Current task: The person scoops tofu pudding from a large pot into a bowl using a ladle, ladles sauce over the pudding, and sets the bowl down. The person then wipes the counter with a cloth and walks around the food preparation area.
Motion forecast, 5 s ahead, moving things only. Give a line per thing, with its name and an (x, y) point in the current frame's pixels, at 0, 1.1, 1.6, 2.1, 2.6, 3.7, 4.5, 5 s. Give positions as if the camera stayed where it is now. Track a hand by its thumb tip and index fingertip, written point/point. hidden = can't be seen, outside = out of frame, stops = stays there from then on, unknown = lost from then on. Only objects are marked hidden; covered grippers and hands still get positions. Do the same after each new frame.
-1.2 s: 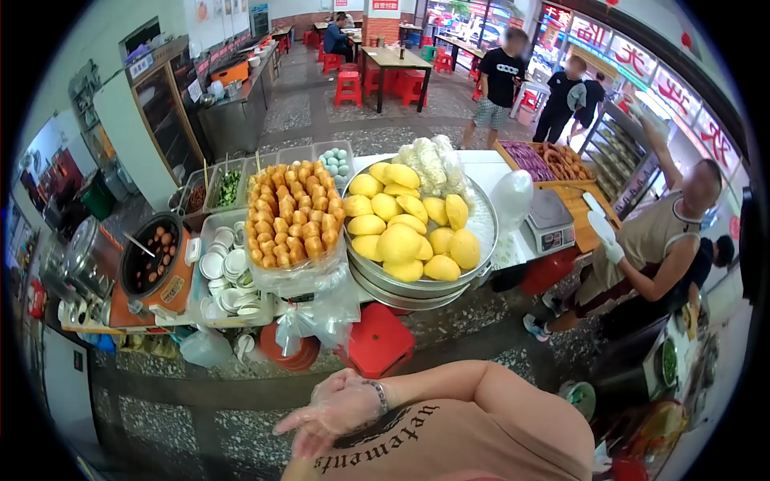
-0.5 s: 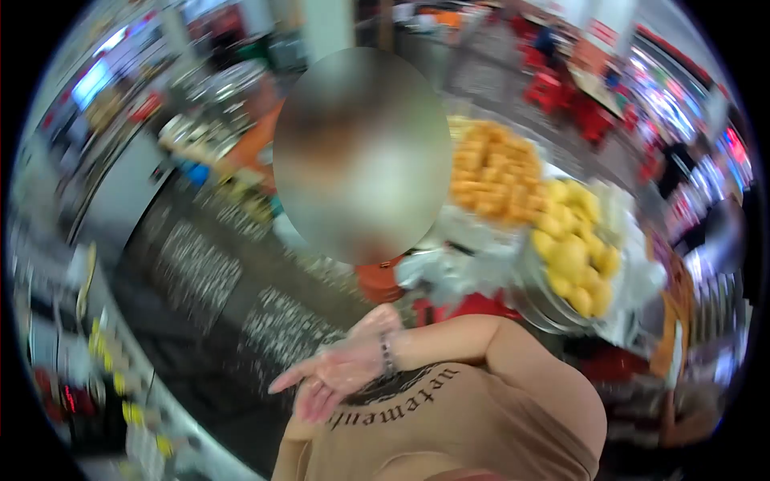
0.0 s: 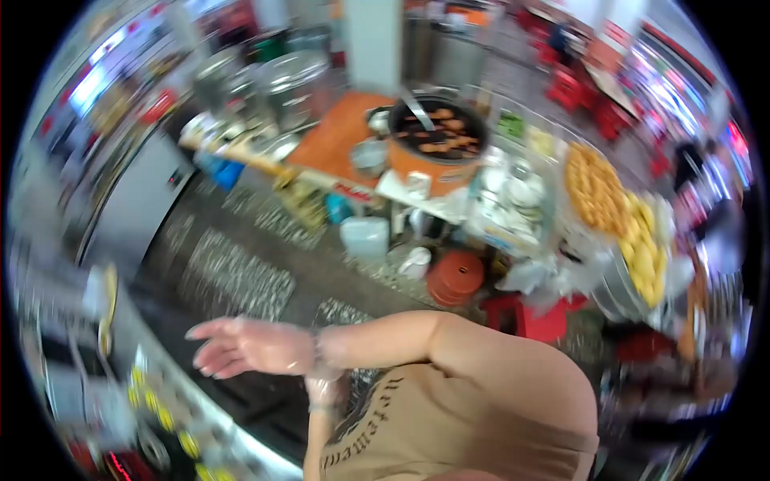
left hand: (332, 346)/(329, 342) (116, 148)/(127, 138) (103, 134)/(108, 128) (120, 119)/(124, 115) (137, 93)/(140, 92) (211, 39)/(213, 39) (231, 28)/(232, 27) (199, 43)/(200, 44)
right hand: (232, 316)/(198, 333) (129, 152)/(128, 159) (118, 141)/(120, 144) (126, 128)/(128, 130) (147, 97)/(148, 99) (212, 47)/(212, 48) (221, 31)/(221, 32) (196, 41)/(194, 42)

